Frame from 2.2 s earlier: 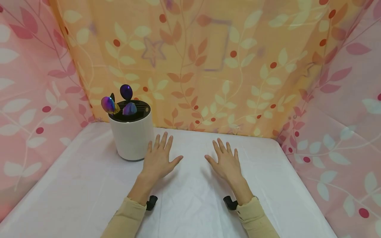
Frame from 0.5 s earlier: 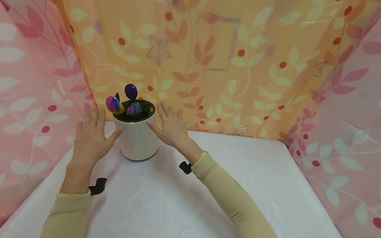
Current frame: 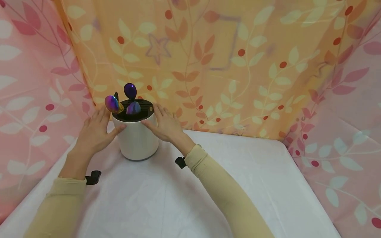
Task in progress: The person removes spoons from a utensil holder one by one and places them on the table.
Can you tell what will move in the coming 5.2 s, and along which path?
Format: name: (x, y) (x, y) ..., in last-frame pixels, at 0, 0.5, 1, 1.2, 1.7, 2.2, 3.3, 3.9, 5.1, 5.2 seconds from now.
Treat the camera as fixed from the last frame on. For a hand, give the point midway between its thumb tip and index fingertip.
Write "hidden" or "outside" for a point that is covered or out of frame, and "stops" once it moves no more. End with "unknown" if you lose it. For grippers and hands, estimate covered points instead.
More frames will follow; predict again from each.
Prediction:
white cylindrical utensil holder: (136, 132) (136, 132) (146, 134) (154, 135) (181, 140) (192, 145) stops
iridescent rainbow spoon: (112, 104) (112, 104) (123, 106) (132, 108) (161, 113) (179, 118) (180, 117) (181, 119) (163, 102) (156, 99)
silver spoon with dark handle: (116, 96) (117, 96) (126, 98) (135, 99) (165, 104) (183, 109) hidden hidden (182, 110) (182, 110)
gold spoon: (120, 108) (121, 108) (130, 110) (139, 111) (168, 116) (185, 121) stops
dark purple spoon: (130, 91) (131, 92) (137, 94) (145, 95) (175, 100) (193, 105) stops
left hand: (115, 114) (120, 113) (130, 114) (138, 115) (165, 120) (179, 127) (171, 110) (175, 113) (144, 85) (137, 83)
right hand: (146, 112) (146, 113) (155, 115) (163, 116) (190, 121) (206, 128) (202, 122) (201, 122) unknown

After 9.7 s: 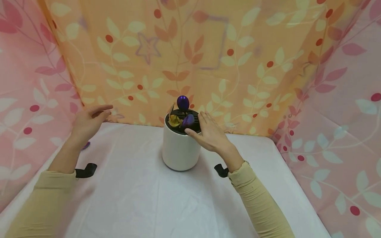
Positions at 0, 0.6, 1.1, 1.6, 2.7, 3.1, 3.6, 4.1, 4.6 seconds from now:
silver spoon with dark handle: (172, 108) (172, 108) (172, 108) (172, 108) (173, 109) (168, 107) (159, 100) (144, 99) (131, 115)
left hand: (109, 109) (154, 103) (169, 105) (171, 106) (170, 102) (163, 95) (149, 86) (123, 79) (110, 91)

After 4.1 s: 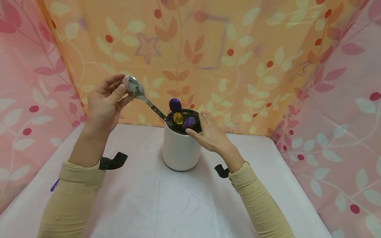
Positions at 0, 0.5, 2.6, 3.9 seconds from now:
silver spoon with dark handle: (145, 99) (132, 115) hidden (89, 163)
left hand: (124, 78) (111, 91) unknown

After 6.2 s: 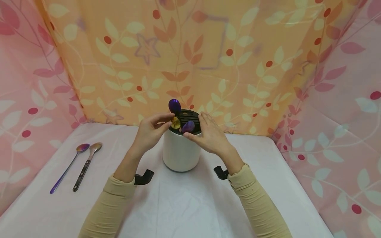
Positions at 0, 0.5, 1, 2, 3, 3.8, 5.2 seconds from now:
gold spoon: (176, 123) (177, 122) (169, 114) (131, 108) (110, 153) (101, 161) (102, 163)
left hand: (171, 120) (172, 119) (162, 109) (106, 92) (112, 128) (105, 138) (104, 142)

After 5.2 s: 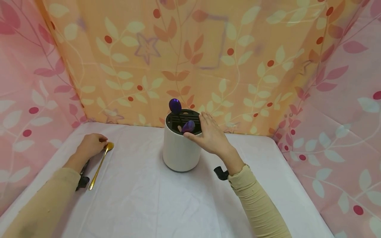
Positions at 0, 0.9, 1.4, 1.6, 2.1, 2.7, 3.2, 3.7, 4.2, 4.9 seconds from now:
dark purple spoon: (175, 106) (175, 106) (175, 106) (175, 106) (175, 106) (175, 106) (173, 104) (159, 95) (138, 91) (128, 129)
left hand: (104, 142) (120, 122) (139, 103) (146, 99) (165, 103) (170, 104) (168, 101) (147, 86) (117, 78) (121, 109)

